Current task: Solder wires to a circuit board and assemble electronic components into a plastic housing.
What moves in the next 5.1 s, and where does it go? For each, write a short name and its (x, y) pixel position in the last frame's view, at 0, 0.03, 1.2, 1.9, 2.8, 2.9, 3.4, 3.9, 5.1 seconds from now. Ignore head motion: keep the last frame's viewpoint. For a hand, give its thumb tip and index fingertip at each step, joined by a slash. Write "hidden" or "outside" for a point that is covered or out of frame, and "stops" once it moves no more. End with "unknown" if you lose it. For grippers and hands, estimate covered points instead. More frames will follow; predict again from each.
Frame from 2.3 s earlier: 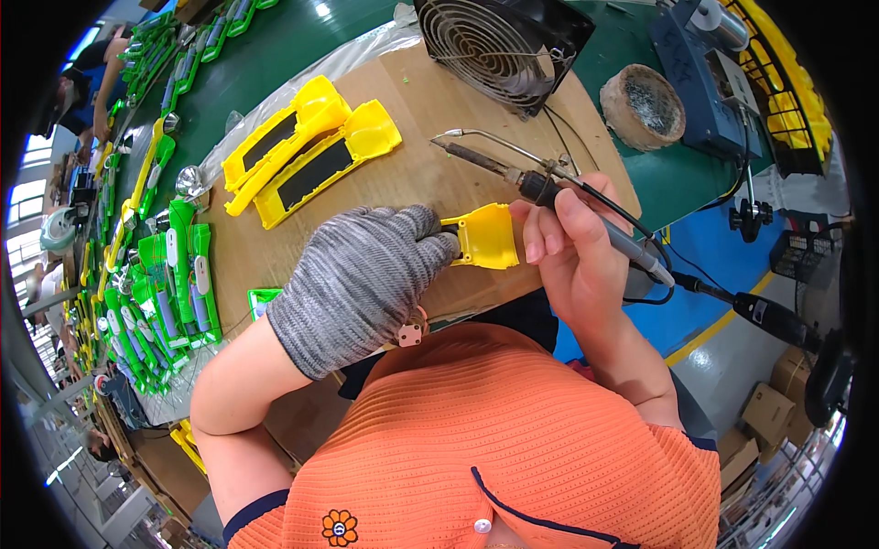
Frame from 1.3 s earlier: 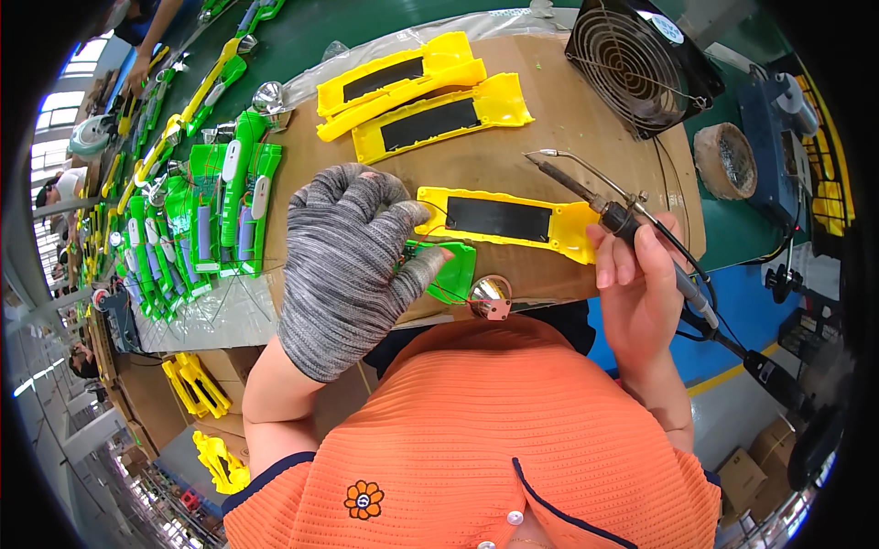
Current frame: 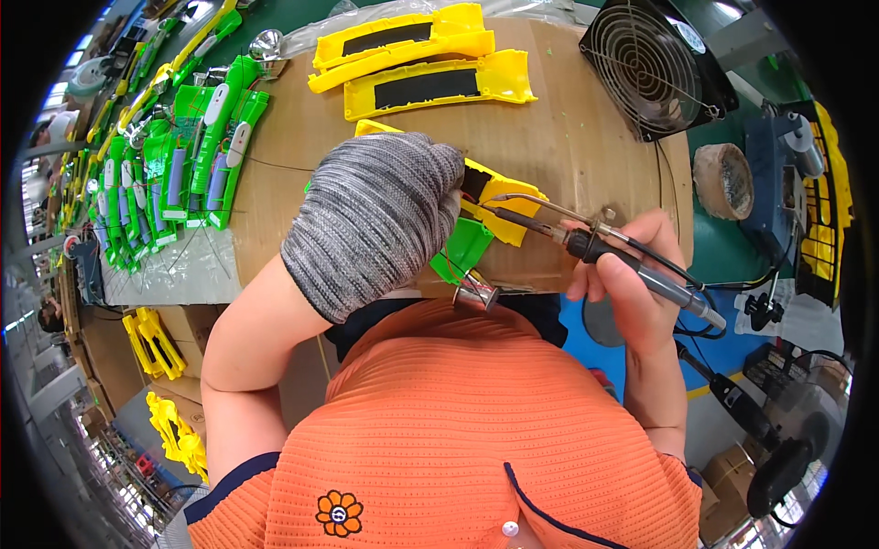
soldering iron with solder feeder: (584, 246) (583, 246) (565, 235) (602, 227) (590, 192) (596, 194) (605, 193) (591, 273) (532, 238)
yellow housing with black panel: (474, 185) (473, 185) (479, 184) (478, 186) (460, 165) (459, 161) (435, 142) stops
green housing with circuit board: (453, 244) (453, 244) (453, 244) (453, 244) (445, 232) (442, 238) (395, 186) (396, 188) (445, 193)
left hand: (451, 192)/(447, 181) (451, 192)/(446, 180) (452, 192)/(443, 184) (455, 190)/(446, 181) (435, 176)/(424, 167) (438, 176)/(428, 166) (501, 281)/(546, 250) (339, 208)/(343, 183) (399, 208)/(403, 194)
right hand: (603, 256)/(621, 242) (600, 256)/(619, 242) (581, 250)/(599, 236) (624, 240)/(625, 236) (619, 204)/(615, 204) (624, 207)/(620, 208) (629, 203)/(630, 201) (618, 278)/(620, 264) (555, 244)/(570, 239)

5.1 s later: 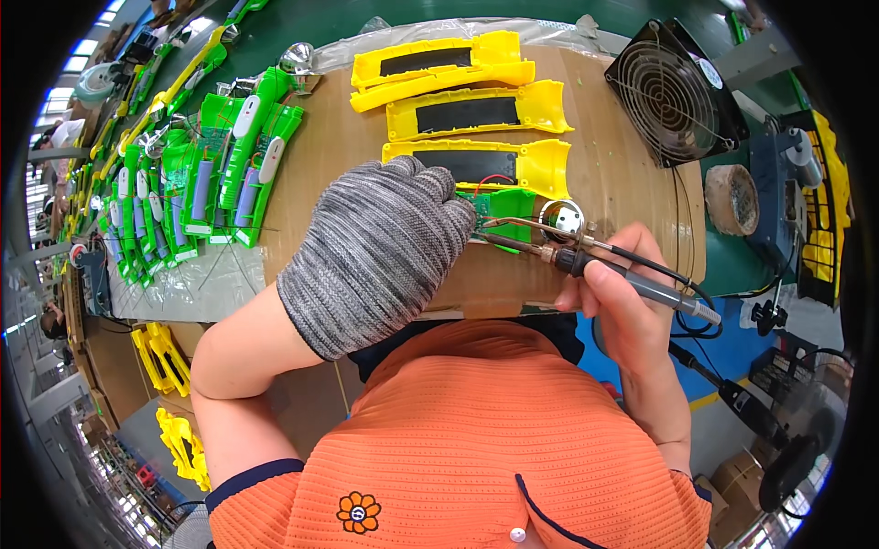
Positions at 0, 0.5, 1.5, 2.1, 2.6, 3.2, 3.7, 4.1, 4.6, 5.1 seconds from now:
soldering iron with solder feeder: (571, 261) (605, 250) (661, 213) (666, 222) (666, 219) (670, 221) (675, 219) (679, 213) (642, 164) (653, 289)
yellow housing with black panel: (475, 166) (475, 166) (471, 222) outside outside stops
green housing with circuit board: (483, 217) (487, 217) (471, 256) (351, 3) (315, 18) stops
yellow housing with black panel: (434, 59) (434, 59) (434, 59) (434, 59) (453, 97) (466, 81) (450, 84) stops
green housing with circuit board: hidden hidden hidden hidden hidden hidden hidden outside (400, 238) (425, 252)
left hand: (446, 232)/(448, 218) (450, 232)/(450, 219) (415, 264)/(451, 220) (330, 27)/outside (448, 162)/(492, 111) (460, 65)/(483, 65) outside outside (312, 265)/(323, 223) (408, 287)/(430, 265)
right hand: (593, 267)/(605, 262) (630, 254)/(636, 247) (681, 224)/(678, 227) (687, 228)/(682, 238) (687, 228)/(683, 238) (688, 233)/(689, 233) (697, 235)/(682, 253) (698, 227)/(682, 251) (665, 178)/(658, 181) (671, 307)/(674, 295)

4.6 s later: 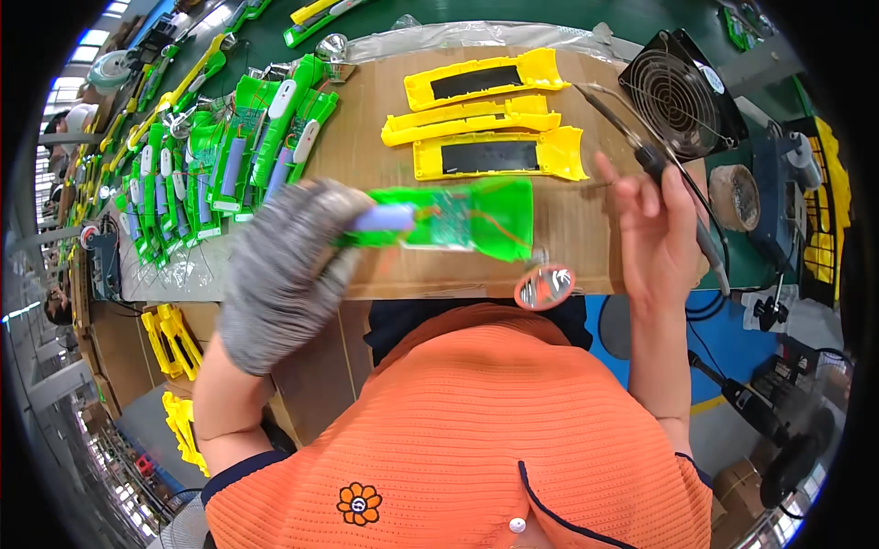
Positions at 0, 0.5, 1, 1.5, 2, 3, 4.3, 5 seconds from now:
soldering iron with solder feeder: (651, 161) (662, 271) (590, 264) (568, 263) (560, 264) (655, 228) (598, 223) (610, 221)
yellow housing with black panel: (470, 121) (470, 121) (470, 121) (470, 121) (470, 121) (470, 121) (550, 211) (558, 211)
green housing with circuit board: (433, 220) (449, 235) (465, 241) (467, 241) (464, 241) (493, 237) stops
left hand: (347, 242)/(364, 200) (437, 267)/(460, 245) (453, 249)/(457, 237) (458, 242)/(455, 227) (453, 244)/(452, 232) (536, 258)/(562, 237) (486, 193)/(498, 187) (485, 195)/(495, 188)
right hand: (671, 174)/(665, 176) (678, 285)/(680, 277) (615, 265)/(619, 255) (588, 262)/(599, 260) (582, 264)/(592, 258) (677, 232)/(675, 241) (617, 223)/(627, 218) (630, 216)/(637, 215)

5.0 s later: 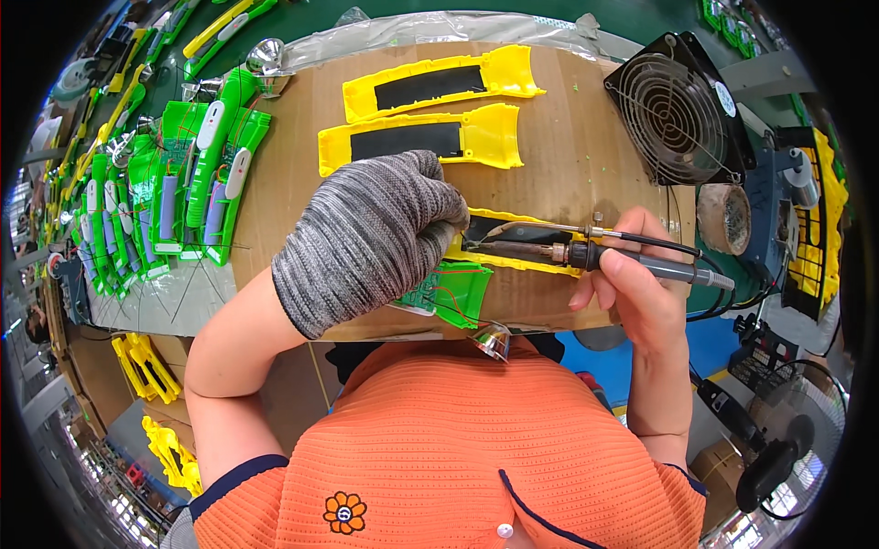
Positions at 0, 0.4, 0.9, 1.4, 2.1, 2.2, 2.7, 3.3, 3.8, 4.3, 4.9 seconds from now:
soldering iron with solder feeder: (584, 255) (618, 255) (622, 266) (573, 261) (578, 257) (588, 255) (624, 258) (630, 259) (620, 260) (614, 280) (603, 273)
yellow housing with black panel: (519, 240) (519, 240) (519, 240) (519, 240) (519, 240) (519, 240) (519, 240) (519, 240) (498, 223) (509, 231) (506, 230)
left hand: (438, 224)/(450, 216) (438, 224)/(449, 212) (451, 278)/(454, 252) (438, 221)/(440, 209) (438, 221)/(440, 209) (437, 223)/(438, 212) (440, 222)/(439, 209) (442, 276)/(453, 242) (480, 266)/(496, 238) (483, 247)/(481, 233) (482, 246)/(477, 233)
right hand: (607, 252)/(615, 248) (641, 259)/(645, 251) (645, 276)/(646, 268) (594, 264)/(607, 258) (596, 262)/(609, 257) (609, 257)/(618, 252) (644, 263)/(648, 255) (649, 269)/(653, 261) (647, 269)/(639, 273) (633, 288)/(650, 279) (622, 282)/(637, 275)

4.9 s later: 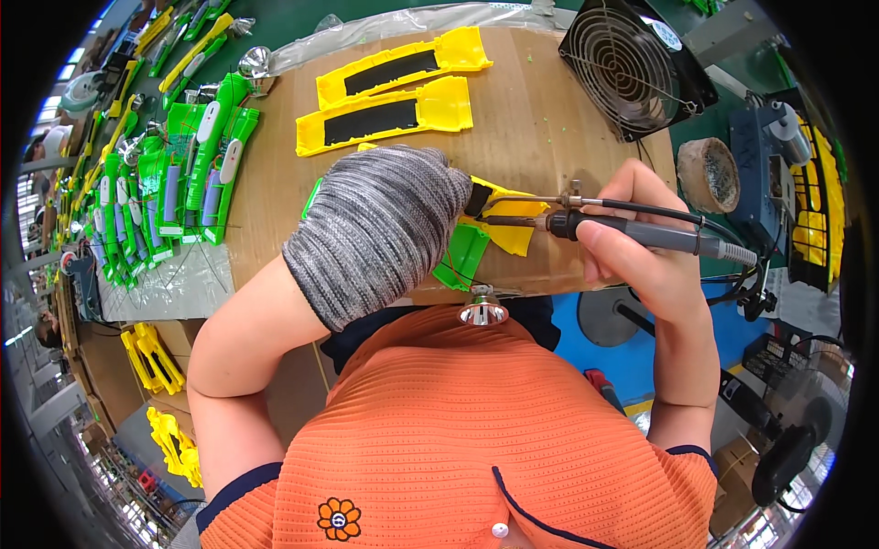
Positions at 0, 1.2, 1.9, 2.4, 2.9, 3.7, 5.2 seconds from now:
soldering iron with solder feeder: (564, 224) (602, 215) (583, 193) (578, 227) (537, 254) (509, 265) (620, 216)
yellow housing with black panel: (475, 199) (480, 197) (414, 165) (410, 165) (410, 165) (410, 165) outside
green housing with circuit board: (453, 254) (453, 254) (453, 254) (384, 216) (412, 222) (416, 222) outside
left hand: (448, 212)/(444, 202) (449, 202)/(438, 198) (341, 189)/(362, 171) (312, 255)/(326, 239) (376, 241)/(383, 227) (376, 238)/(382, 223) (277, 28)/outside
right hand: (585, 231)/(603, 224) (627, 219)/(620, 232) (613, 201)/(612, 204) (604, 231)/(607, 238) (563, 259)/(574, 250) (531, 270)/(549, 264) (642, 222)/(639, 228)

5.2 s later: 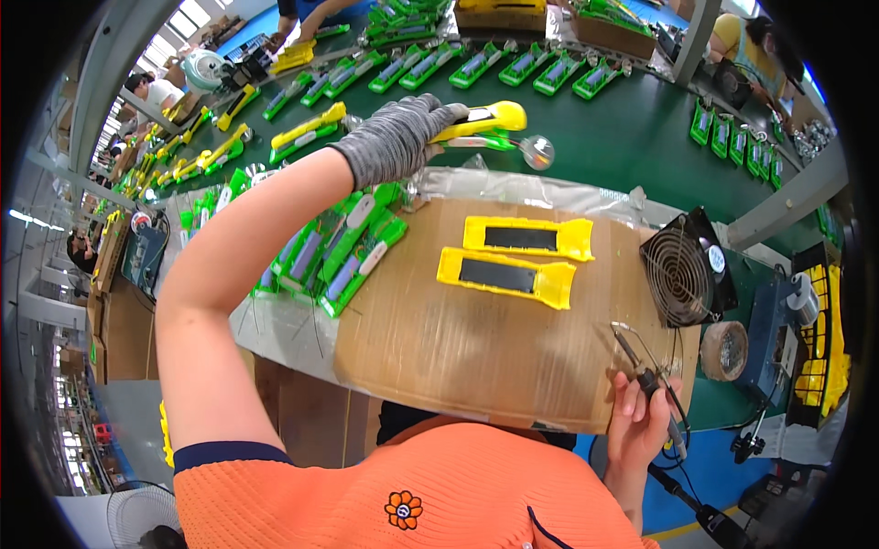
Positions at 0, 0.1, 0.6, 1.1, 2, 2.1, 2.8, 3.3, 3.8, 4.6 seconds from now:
soldering iron with solder feeder: (648, 383) (643, 382) (644, 385) (653, 379) (582, 372) (580, 369) (562, 366) (612, 358) (633, 353) (597, 305)
yellow housing with black panel: (467, 122) (446, 111) (411, 125) stops
green housing with circuit board: (467, 141) (443, 128) (407, 139) stops
green housing with circuit board: hidden hidden (381, 76) (450, 164) (487, 340) (490, 340) (497, 346) (500, 345) (500, 345) (476, 333)
left hand: (436, 151)/(466, 117) (419, 142)/(440, 108) (381, 92)/(376, 83) (384, 194)/(415, 150) (477, 345)/(484, 336) (477, 346)/(484, 338) (472, 344)/(479, 336) (478, 346)/(478, 337) (488, 339)/(491, 325) (458, 287)/(466, 277)
right hand: (662, 389)/(659, 392) (659, 389)/(657, 392) (658, 390)/(655, 394) (669, 387)/(665, 388) (600, 375)/(607, 370) (597, 371)/(605, 367) (578, 368)/(590, 364) (629, 360)/(631, 362) (651, 355)/(649, 368) (614, 312)/(618, 312)

